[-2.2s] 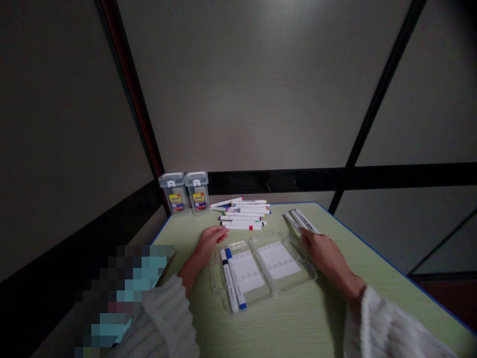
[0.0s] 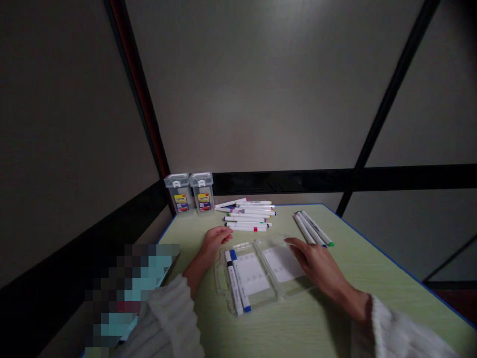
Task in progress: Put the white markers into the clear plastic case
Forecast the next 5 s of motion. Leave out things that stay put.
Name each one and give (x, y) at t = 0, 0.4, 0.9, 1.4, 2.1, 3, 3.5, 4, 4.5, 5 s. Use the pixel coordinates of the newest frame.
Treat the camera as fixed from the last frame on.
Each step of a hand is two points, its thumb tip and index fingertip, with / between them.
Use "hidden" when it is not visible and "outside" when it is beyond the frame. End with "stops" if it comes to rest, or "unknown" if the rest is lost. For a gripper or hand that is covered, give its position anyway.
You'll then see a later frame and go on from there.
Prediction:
white marker with red band: (247, 229) (247, 229) (247, 229) (247, 229) (249, 230) (251, 239) (252, 240) (250, 238) (250, 237) (249, 232)
left hand: (234, 231)/(232, 235) (232, 230)/(231, 233) (230, 231)/(231, 230) (234, 237)/(235, 230) (234, 238)/(235, 231) (233, 241)/(236, 239) (233, 244)/(234, 242) (231, 239)/(231, 239) (233, 236)/(230, 237) (231, 229)/(229, 232)
right hand: (295, 249)/(285, 242) (288, 264)/(279, 262) (290, 264)/(290, 273) (288, 265)/(286, 274) (284, 270)/(281, 276) (282, 271)/(278, 276) (281, 271)/(278, 279) (280, 272)/(276, 277) (281, 272)/(277, 278) (281, 270)/(274, 273)

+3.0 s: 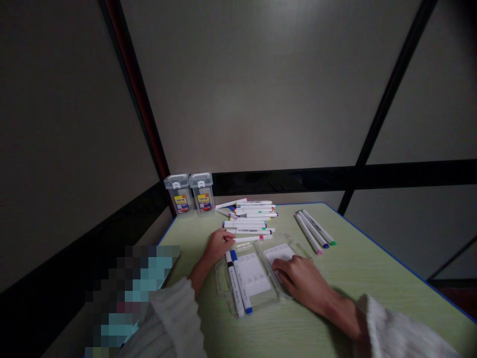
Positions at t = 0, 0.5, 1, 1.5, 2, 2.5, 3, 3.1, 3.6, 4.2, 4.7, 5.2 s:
white marker with red band: (251, 239) (252, 240) (250, 238) (250, 238) (248, 232) (266, 242) (271, 244) (271, 244) (256, 251) (258, 258) stops
left hand: (233, 242)/(236, 240) (233, 244)/(235, 242) (231, 239)/(231, 239) (233, 236)/(230, 237) (231, 230)/(229, 232) (251, 236)/(246, 240) (268, 249)/(262, 252) (272, 253)/(265, 254) (271, 258)/(265, 254) (248, 245)/(249, 245) (252, 252)/(253, 237) (255, 249)/(255, 236)
right hand: (283, 272)/(278, 276) (282, 271)/(279, 279) (281, 272)/(276, 278) (281, 272)/(277, 278) (282, 270)/(275, 273) (279, 266)/(265, 242) (281, 266)/(268, 239) (280, 266)/(267, 240) (275, 267)/(260, 257) (269, 280)/(261, 273) (269, 286)/(258, 277) (269, 286)/(258, 280)

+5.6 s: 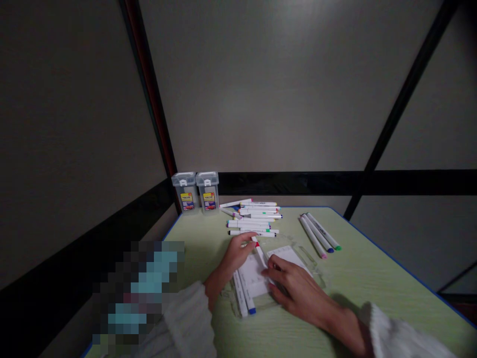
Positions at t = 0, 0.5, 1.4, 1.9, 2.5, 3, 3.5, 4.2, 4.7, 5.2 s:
white marker with red band: (262, 258) (260, 256) (258, 253) (258, 252) (258, 255) (255, 258) (255, 263) (252, 271) (251, 273) (251, 277)
left hand: (255, 243)/(258, 235) (250, 239)/(254, 234) (247, 235)/(248, 235) (247, 233)/(247, 236) (250, 232)/(245, 237) (247, 234)/(246, 237) (246, 236)/(244, 237) (243, 243)/(245, 244) (244, 244)/(244, 246) (243, 249)/(243, 249)
right hand: (273, 286)/(263, 282) (272, 284)/(261, 276) (273, 279)/(260, 270) (274, 276)/(260, 266) (274, 280)/(258, 273) (267, 287)/(258, 285) (265, 291)/(260, 290) (259, 301)/(255, 299) (257, 303)/(253, 299) (257, 305)/(251, 300)

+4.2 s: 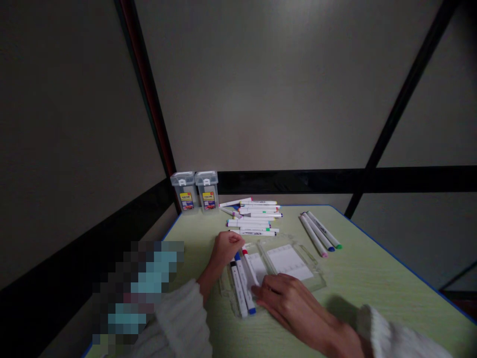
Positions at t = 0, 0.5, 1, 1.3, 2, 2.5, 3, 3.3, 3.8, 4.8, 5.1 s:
white marker with red band: (251, 271) (250, 272) (250, 276) (250, 277) (250, 280) stops
left hand: (242, 243)/(244, 243) (243, 243)/(243, 245) (242, 248)/(242, 248) (241, 250)/(241, 249) stops
right hand: (258, 301)/(254, 298) (256, 303)/(252, 299) (256, 304)/(250, 299) (257, 305)/(253, 304) (260, 317)/(247, 280) (262, 316)/(249, 293) (262, 317)/(250, 296) (261, 317)/(252, 305) (259, 313)/(267, 320) stops

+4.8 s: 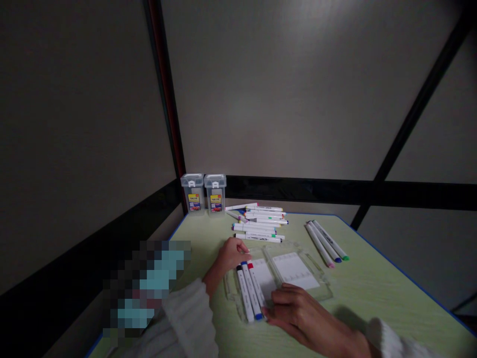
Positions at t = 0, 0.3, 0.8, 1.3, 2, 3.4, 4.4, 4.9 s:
right hand: (266, 318)/(273, 328) (267, 318)/(271, 326) (268, 322)/(262, 309) (267, 325)/(271, 313) (263, 326)/(277, 323) stops

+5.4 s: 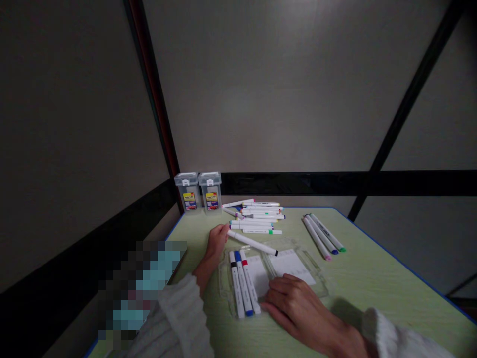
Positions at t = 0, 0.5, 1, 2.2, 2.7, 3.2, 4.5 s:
white marker with black ends: (253, 243) (253, 249) (252, 254) (254, 263) (255, 272) (255, 277) (255, 277)
left hand: (230, 223)/(226, 236) (231, 222)/(227, 235) (233, 223)/(228, 236) (242, 229)/(245, 237) (246, 236)/(244, 239) (249, 244)/(248, 242) (252, 245)/(251, 243)
right hand: (263, 302)/(271, 313) (267, 296)/(271, 306) (274, 288)/(265, 289) (268, 301)/(263, 295) (265, 308)/(260, 304) (261, 322)/(254, 301) (262, 317)/(256, 304)

